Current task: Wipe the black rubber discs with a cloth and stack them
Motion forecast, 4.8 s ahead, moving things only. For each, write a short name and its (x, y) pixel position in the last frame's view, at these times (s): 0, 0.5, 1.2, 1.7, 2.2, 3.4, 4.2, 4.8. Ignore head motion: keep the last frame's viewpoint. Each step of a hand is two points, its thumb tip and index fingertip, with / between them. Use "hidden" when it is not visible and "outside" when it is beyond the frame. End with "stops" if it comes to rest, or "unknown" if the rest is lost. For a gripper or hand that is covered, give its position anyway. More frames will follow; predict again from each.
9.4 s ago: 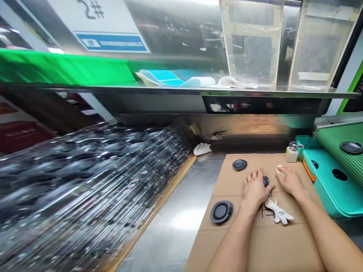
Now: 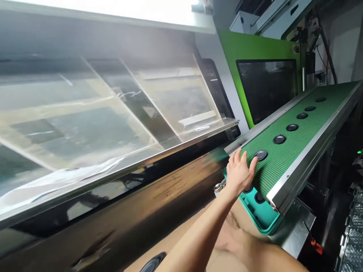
black rubber disc: (261, 155) (205, 207) outside outside outside outside outside outside
cream half-round sponge pad: (217, 221) (215, 228) (233, 210) (194, 234) (204, 221) (197, 248) (200, 243) (218, 223)
left hand: (257, 162)/(251, 158) (209, 207)/(208, 203) (171, 261)/(174, 252) (163, 260)/(172, 251) (170, 256)/(178, 249) (174, 256)/(185, 246) (176, 254)/(187, 245) (157, 267)/(172, 252)

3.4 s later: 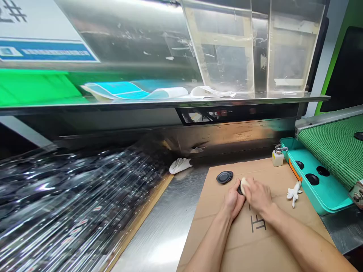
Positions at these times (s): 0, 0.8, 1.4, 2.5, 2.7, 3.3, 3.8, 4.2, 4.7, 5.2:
black rubber disc: (242, 189) (244, 191) (239, 184) (245, 186) (240, 184) (245, 183) (247, 183) (246, 184) (239, 186) (236, 185)
cream half-round sponge pad: (244, 184) (246, 182) (260, 178) (252, 178) (258, 177) stops
left hand: (241, 178)/(248, 177) (242, 177)/(249, 177) (232, 178)/(241, 175) (240, 178)/(246, 177) (234, 177)/(241, 175) (253, 188)/(238, 169) (256, 186)/(241, 167) (255, 186)/(240, 167) (231, 176)/(245, 175) (231, 177)/(241, 174)
right hand: (249, 181)/(250, 177) (249, 180)/(251, 177) (261, 176)/(261, 173) (250, 187)/(247, 183) (257, 181)/(256, 177) (258, 182)/(257, 176) (259, 182)/(257, 175) (259, 182)/(257, 175) (257, 183)/(257, 176) (256, 183)/(256, 176)

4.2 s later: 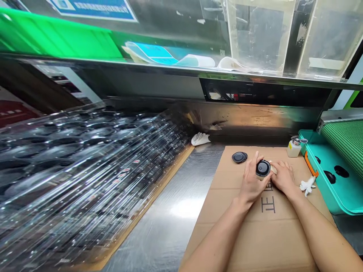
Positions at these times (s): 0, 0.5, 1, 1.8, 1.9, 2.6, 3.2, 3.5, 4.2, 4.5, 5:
black rubber disc: (263, 168) (253, 169) (251, 167) (256, 168) (257, 167) (258, 167) (262, 172) (263, 172) (262, 171) (262, 174) (264, 178)
cream half-round sponge pad: (273, 167) (272, 168) (272, 167) (273, 179) stops
crumpled white cloth: (307, 186) (307, 186) (307, 186) (302, 183) (302, 182) (288, 170) (299, 138) (297, 139) (296, 132) (266, 155) (266, 170)
left hand: (270, 172)/(259, 150) (247, 157)/(260, 160) (247, 158)/(256, 158) (251, 160)/(261, 160) (250, 160)/(260, 160) (248, 157)/(263, 163) (257, 157)/(267, 166) (257, 157)/(267, 166) (255, 156)/(267, 165) (254, 157)/(268, 169) (260, 160)/(267, 177)
right hand: (272, 169)/(270, 163) (269, 170)/(270, 163) (269, 170)/(269, 164) (299, 180)/(302, 181) (297, 179)/(300, 182) (288, 170)/(287, 170) (302, 138)/(301, 139) (302, 139)/(300, 139) (298, 130)/(299, 132) (270, 156)/(271, 155) (267, 172)/(265, 173)

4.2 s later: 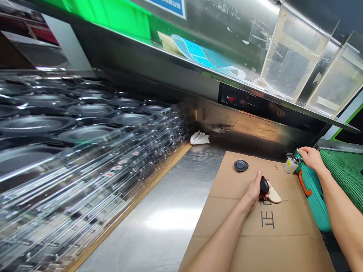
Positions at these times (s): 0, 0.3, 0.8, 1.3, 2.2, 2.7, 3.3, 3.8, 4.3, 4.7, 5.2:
black rubber disc: (264, 185) (264, 188) (265, 193) (264, 192) (268, 197) (269, 196) (269, 195) (269, 197) (256, 184) (256, 184) (257, 180)
cream half-round sponge pad: (274, 195) (274, 195) (274, 195) (274, 195) (274, 195) (274, 195) (274, 195) (274, 195) (274, 195) (274, 195) (273, 176)
crumpled white cloth: (297, 154) (275, 171) (269, 186) (269, 186) (271, 186) (271, 185) (271, 185) (271, 186) (279, 181) (286, 180) (293, 191)
left hand: (260, 170)/(268, 180) (258, 171)/(269, 184) (263, 174)/(266, 192) (263, 174)/(267, 191) (270, 179)/(271, 199) (270, 179)/(271, 198) (270, 178)/(271, 198) (269, 178)/(271, 197) (252, 177)/(265, 182) (252, 175)/(265, 181) (253, 171)/(260, 171)
right hand: (298, 152)/(297, 154) (276, 172)/(275, 171) (268, 187)/(266, 188) (269, 186)/(266, 187) (272, 189)/(271, 195) (272, 189)/(271, 194) (272, 189)/(269, 193) (271, 188)/(269, 191) (277, 179)/(274, 181) (284, 179)/(282, 177) (268, 185)/(266, 177)

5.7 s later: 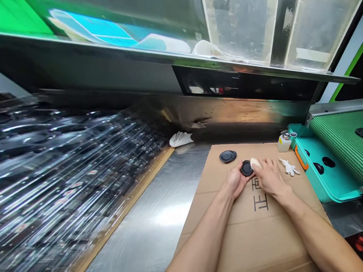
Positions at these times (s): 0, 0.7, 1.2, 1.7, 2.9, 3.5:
black rubber disc: (247, 168) (246, 168) (254, 168) (254, 184) (229, 158) (229, 162)
black rubber disc: (228, 156) (228, 156) (228, 156) (228, 156) (228, 161) (228, 164)
left hand: (242, 162)/(250, 162) (241, 162)/(250, 159) (265, 176)/(251, 154) (249, 169)/(249, 169) (230, 166)/(230, 155) (224, 171)/(237, 160)
right hand: (254, 177)/(248, 171) (259, 170)/(259, 164) (262, 170)/(259, 164) (260, 170)/(259, 164) (258, 172)/(258, 166) (258, 172)/(257, 167)

